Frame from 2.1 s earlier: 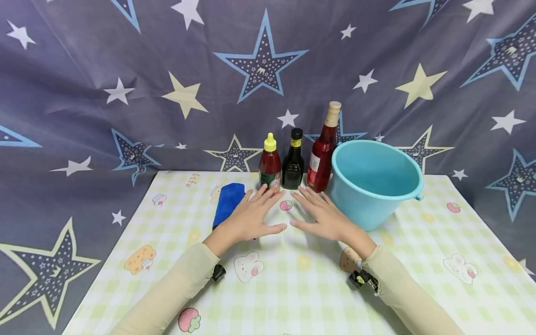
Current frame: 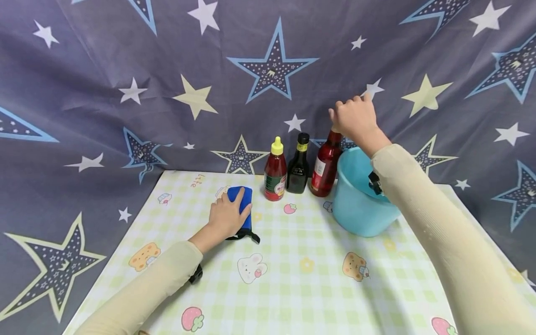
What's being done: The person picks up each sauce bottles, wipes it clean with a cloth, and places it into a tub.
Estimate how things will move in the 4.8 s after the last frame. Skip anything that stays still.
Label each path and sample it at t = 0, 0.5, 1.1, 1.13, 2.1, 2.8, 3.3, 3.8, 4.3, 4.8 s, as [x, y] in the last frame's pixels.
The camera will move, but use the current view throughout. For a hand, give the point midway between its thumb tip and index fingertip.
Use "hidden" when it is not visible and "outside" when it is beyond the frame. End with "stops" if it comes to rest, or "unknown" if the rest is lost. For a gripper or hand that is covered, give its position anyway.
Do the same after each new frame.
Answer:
tall red glass sauce bottle: [327, 163] [328, 163] [328, 162] [327, 162] [318, 169] [289, 185] [284, 185] [286, 184] stops
right hand: [331, 114] [330, 115] [329, 115] [329, 115] [323, 116] [292, 140] [282, 139] stops

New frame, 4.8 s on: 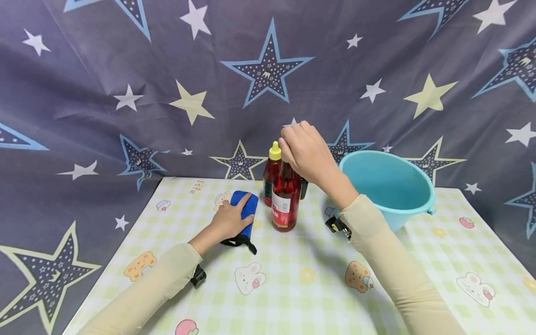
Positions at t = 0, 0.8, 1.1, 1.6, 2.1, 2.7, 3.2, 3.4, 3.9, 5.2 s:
blue cloth with black trim: [245, 216] [243, 216] [244, 214] [241, 182] [258, 166] [270, 171] [268, 176] [268, 180] [265, 182] [259, 201]
left hand: [246, 203] [246, 204] [248, 203] [245, 164] [254, 143] [267, 151] [269, 158] [269, 160] [270, 165] [264, 186]

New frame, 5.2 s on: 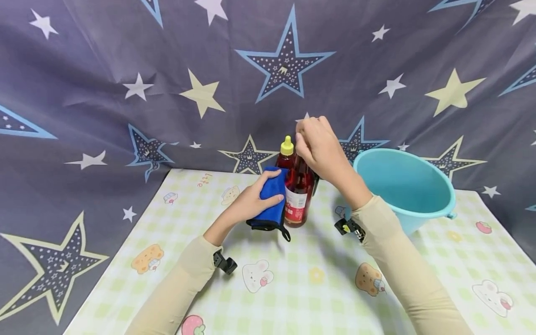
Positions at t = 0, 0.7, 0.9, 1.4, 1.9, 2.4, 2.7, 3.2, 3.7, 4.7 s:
blue cloth with black trim: [270, 198] [268, 213] [268, 215] [261, 216] [257, 192] [262, 176] [263, 170] [278, 161] [282, 172] [274, 188]
left hand: [275, 183] [275, 196] [275, 199] [270, 200] [262, 172] [263, 154] [264, 147] [281, 140] [286, 152] [279, 172]

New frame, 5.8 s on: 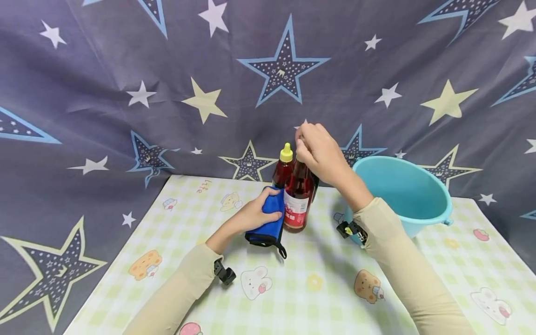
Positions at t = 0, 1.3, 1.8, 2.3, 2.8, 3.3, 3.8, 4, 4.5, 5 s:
tall red glass sauce bottle: [299, 195] [298, 194] [298, 194] [297, 195] [298, 195] [301, 196] [298, 207] [297, 207] [301, 203] [302, 194]
blue cloth with black trim: [269, 217] [264, 222] [258, 217] [260, 206] [262, 192] [277, 170] [285, 171] [281, 170] [283, 172] [279, 183]
left hand: [274, 202] [271, 210] [269, 204] [268, 190] [267, 174] [274, 152] [284, 153] [281, 152] [281, 152] [284, 166]

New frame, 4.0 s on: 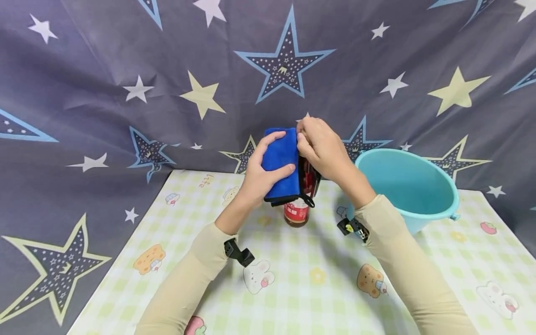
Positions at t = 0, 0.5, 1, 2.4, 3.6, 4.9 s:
tall red glass sauce bottle: [298, 204] [302, 199] [303, 190] [303, 190] [301, 188] [299, 190]
blue cloth with black trim: [281, 166] [283, 168] [279, 179] [278, 182] [275, 184] [269, 212]
left hand: [282, 147] [282, 147] [284, 162] [282, 159] [282, 167] [277, 197]

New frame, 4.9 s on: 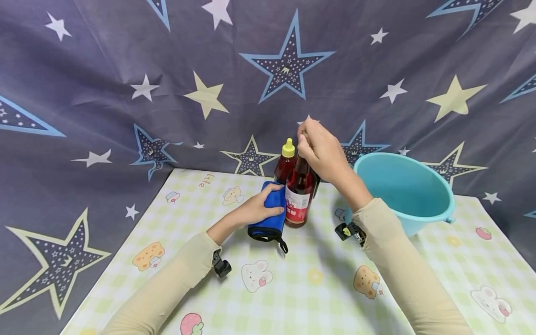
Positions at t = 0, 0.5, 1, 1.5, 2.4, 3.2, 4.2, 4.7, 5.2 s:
blue cloth with black trim: [270, 212] [269, 222] [264, 217] [266, 186] [280, 171] [285, 175] [275, 197] [272, 204] [267, 212]
left hand: [277, 197] [277, 207] [273, 202] [273, 166] [280, 148] [290, 158] [279, 182] [279, 189] [276, 199]

